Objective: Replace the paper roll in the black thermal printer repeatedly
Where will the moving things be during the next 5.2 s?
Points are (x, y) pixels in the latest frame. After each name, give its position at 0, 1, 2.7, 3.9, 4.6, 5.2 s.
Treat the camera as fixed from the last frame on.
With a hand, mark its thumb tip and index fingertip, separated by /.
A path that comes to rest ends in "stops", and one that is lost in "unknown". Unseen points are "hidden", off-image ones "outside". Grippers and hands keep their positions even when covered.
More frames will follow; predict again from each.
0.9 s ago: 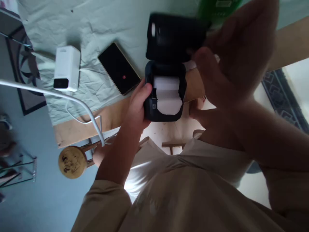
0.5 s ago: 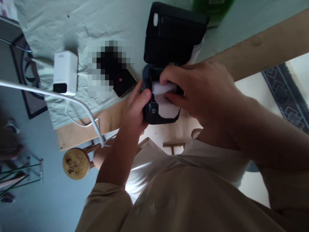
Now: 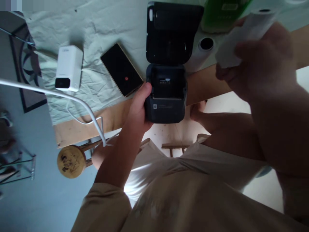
white paper roll with narrow core: (188, 80) (232, 44) stops
white paper roll with wide core: (200, 53) (194, 55) (218, 51) (166, 90) (169, 109) (166, 106)
left hand: (146, 79)/(158, 81) (143, 84)/(151, 82) (141, 80)/(161, 81) (162, 95)/(156, 86) (155, 88)/(158, 81) (136, 80)/(152, 81)

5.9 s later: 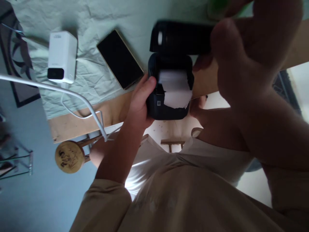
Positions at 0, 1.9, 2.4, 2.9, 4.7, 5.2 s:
black thermal printer: (170, 87) (165, 84) (166, 82) (169, 85) (168, 89) (167, 83)
white paper roll with narrow core: hidden (236, 34) (260, 24) hidden (167, 110) (168, 103)
white paper roll with wide core: (173, 82) (195, 54) stops
left hand: (146, 73)/(160, 76) (139, 69)/(154, 73) (140, 67)/(158, 70) (153, 71)/(162, 73) (162, 89)/(162, 73) (154, 83)/(160, 75)
right hand: (216, 14)/(213, 12) (226, 48)/(224, 23) (265, 3)/outside unknown

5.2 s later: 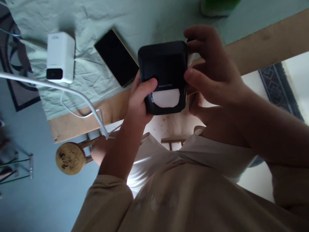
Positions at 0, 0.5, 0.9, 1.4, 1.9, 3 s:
black thermal printer: (163, 78) (161, 70) (170, 60) (170, 61) (155, 69) (157, 77)
white paper roll with narrow core: (166, 98) (166, 94) (177, 80) (176, 81) (159, 94) (159, 76)
black smartphone: (116, 57) (116, 57) (114, 55) (103, 56) (98, 53) (98, 53)
left hand: (151, 78)/(156, 70) (151, 73)/(152, 70) (139, 78)/(138, 60) (132, 80)/(126, 67) (123, 62)/(148, 62) (128, 67)/(148, 67)

